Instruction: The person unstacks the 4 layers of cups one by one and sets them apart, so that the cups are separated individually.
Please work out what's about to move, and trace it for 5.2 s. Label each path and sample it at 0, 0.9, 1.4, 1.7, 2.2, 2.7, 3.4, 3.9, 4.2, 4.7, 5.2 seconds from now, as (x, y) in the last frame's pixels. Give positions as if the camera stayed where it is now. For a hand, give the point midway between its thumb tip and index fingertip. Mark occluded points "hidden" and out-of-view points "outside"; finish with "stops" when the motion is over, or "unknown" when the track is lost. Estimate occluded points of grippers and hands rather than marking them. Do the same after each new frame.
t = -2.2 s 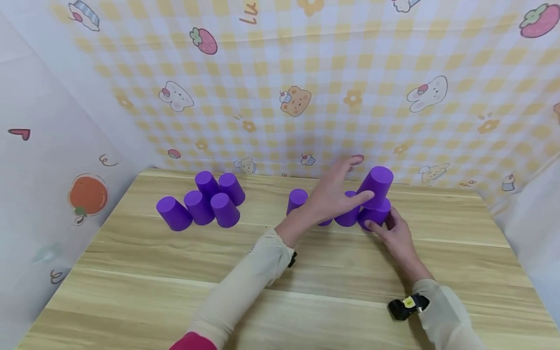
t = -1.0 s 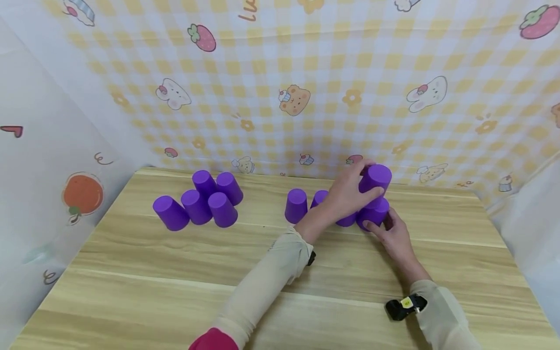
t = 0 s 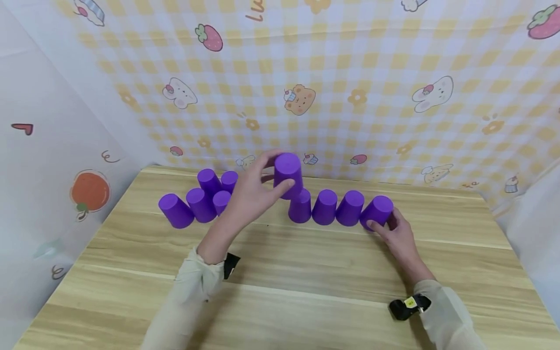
purple plastic cup: (288, 175) (225, 201) (203, 214) (194, 220) (190, 229) (187, 229) stops
left hand: (287, 167) (218, 195) (192, 210) (184, 217) (180, 224) (176, 225) (162, 222) (249, 221) (280, 208) (299, 197) (295, 197)

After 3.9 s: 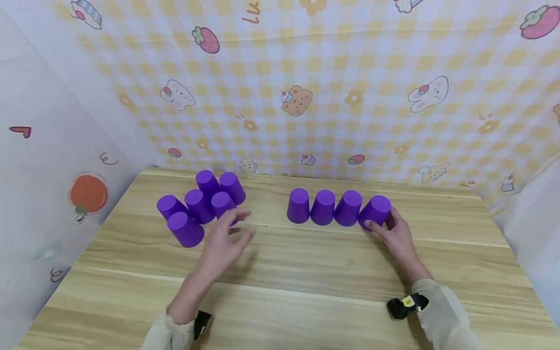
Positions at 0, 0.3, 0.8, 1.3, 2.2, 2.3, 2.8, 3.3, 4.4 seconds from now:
purple plastic cup: (298, 206) (298, 206) (299, 205) (294, 203) (245, 213) (238, 216) (226, 228) (217, 230) (214, 229)
left hand: (247, 222) (279, 209) (297, 197) (293, 197) (241, 208) (235, 212) (220, 224) (210, 227) (238, 221)

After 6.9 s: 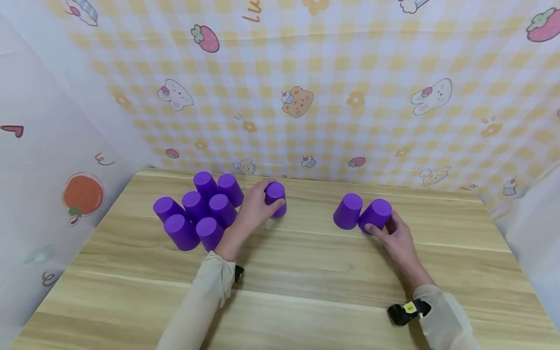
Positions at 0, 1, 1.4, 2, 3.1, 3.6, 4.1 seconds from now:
purple plastic cup: (276, 198) (260, 189) (257, 187) stops
purple plastic cup: (348, 211) (348, 211) (348, 211) (348, 211) (349, 210) (344, 209) (301, 202)
left hand: (277, 191) (256, 181) (252, 178) (265, 179) (347, 206) (343, 206) (300, 198)

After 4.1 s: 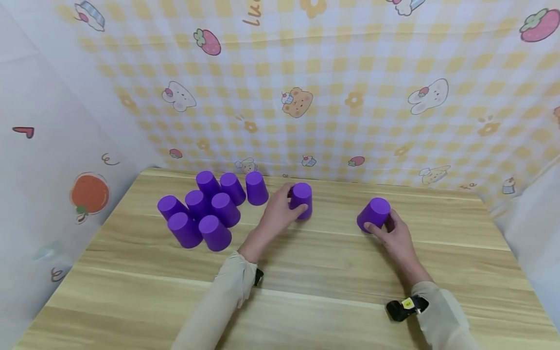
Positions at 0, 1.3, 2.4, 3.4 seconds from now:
purple plastic cup: (301, 200) (258, 205) (252, 207) (252, 207)
purple plastic cup: (374, 215) (374, 215) (314, 220) (243, 234)
left hand: (300, 196) (253, 201) (238, 247) (206, 282)
right hand: (371, 215) (371, 216) (310, 221) (236, 237)

